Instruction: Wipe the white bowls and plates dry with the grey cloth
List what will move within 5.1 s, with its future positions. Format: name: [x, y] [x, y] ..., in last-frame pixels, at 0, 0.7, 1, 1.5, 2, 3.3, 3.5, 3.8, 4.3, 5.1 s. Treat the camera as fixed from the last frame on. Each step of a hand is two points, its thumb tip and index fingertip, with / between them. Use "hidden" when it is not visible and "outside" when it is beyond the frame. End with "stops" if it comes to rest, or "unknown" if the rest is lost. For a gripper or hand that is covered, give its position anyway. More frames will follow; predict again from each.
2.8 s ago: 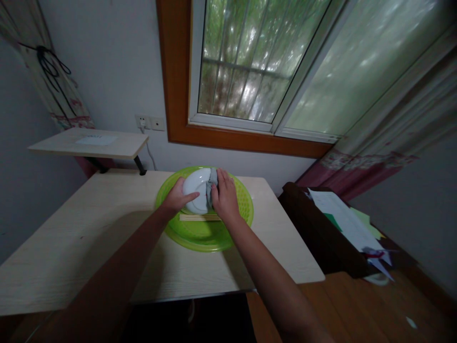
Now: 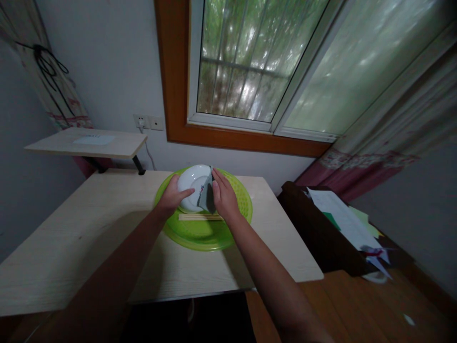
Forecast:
grey cloth: [208, 192] [204, 190] [207, 192] [204, 184] [210, 194] [203, 184] [205, 184] [210, 187] [203, 184] [200, 184]
right hand: [214, 184]/[210, 170] [206, 189]/[201, 174] [212, 185]/[208, 172] [199, 195]/[192, 180] [214, 183]/[215, 170] [202, 195]/[193, 181] [206, 192]/[199, 177] [212, 188]/[207, 173] [206, 198]/[195, 186] [204, 200]/[190, 188]

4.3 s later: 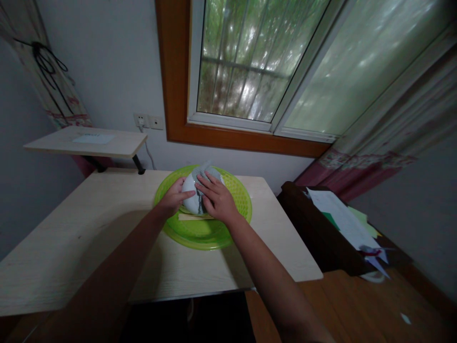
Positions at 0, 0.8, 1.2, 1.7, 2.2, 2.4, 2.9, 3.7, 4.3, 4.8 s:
grey cloth: [203, 184] [199, 184] [206, 188] [214, 187] [204, 183] [209, 186] [208, 186] [216, 187] [217, 192] [215, 192]
left hand: [196, 192]/[193, 180] [196, 192]/[195, 179] [196, 193]/[193, 180] [197, 196]/[195, 183] [199, 200]/[199, 185] [199, 201]/[200, 186] [199, 201]/[200, 187] [195, 195]/[191, 183] [194, 191]/[187, 179] [197, 194]/[190, 181]
right hand: [205, 198]/[194, 186] [203, 200]/[190, 188] [209, 187]/[205, 172] [216, 183]/[214, 168] [203, 195]/[195, 181] [212, 187]/[205, 174] [209, 190]/[203, 175] [221, 179]/[219, 167] [216, 181]/[222, 168] [218, 180]/[218, 169]

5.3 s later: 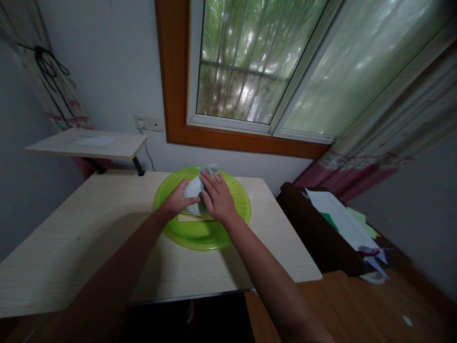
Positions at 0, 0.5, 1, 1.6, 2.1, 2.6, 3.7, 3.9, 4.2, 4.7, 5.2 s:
grey cloth: [207, 185] [211, 188] [202, 186] [210, 192] [208, 193] [204, 194] [213, 193] [211, 193] [206, 193] [214, 193] [202, 191]
right hand: [204, 194]/[200, 177] [213, 186]/[209, 172] [201, 195]/[195, 182] [210, 188]/[208, 176] [211, 189]/[207, 178] [206, 192]/[202, 182] [215, 185]/[212, 177] [214, 186]/[211, 178] [208, 190]/[205, 182] [219, 182]/[214, 178] [206, 191]/[199, 180]

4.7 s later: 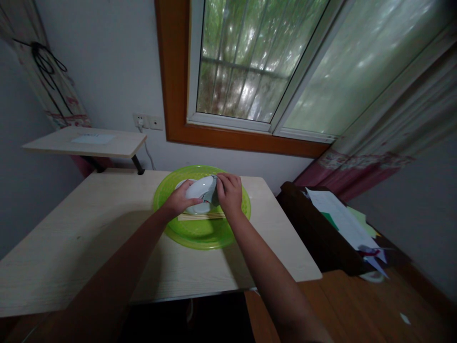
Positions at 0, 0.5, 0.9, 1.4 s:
grey cloth: [214, 191] [203, 189] [212, 186] [211, 184]
left hand: [202, 201]/[199, 186] [202, 200]/[197, 186] [196, 192]/[189, 180] [195, 190]/[188, 179]
right hand: [219, 180]/[214, 177] [206, 189]/[200, 179] [217, 180]/[213, 171] [214, 183]/[211, 171]

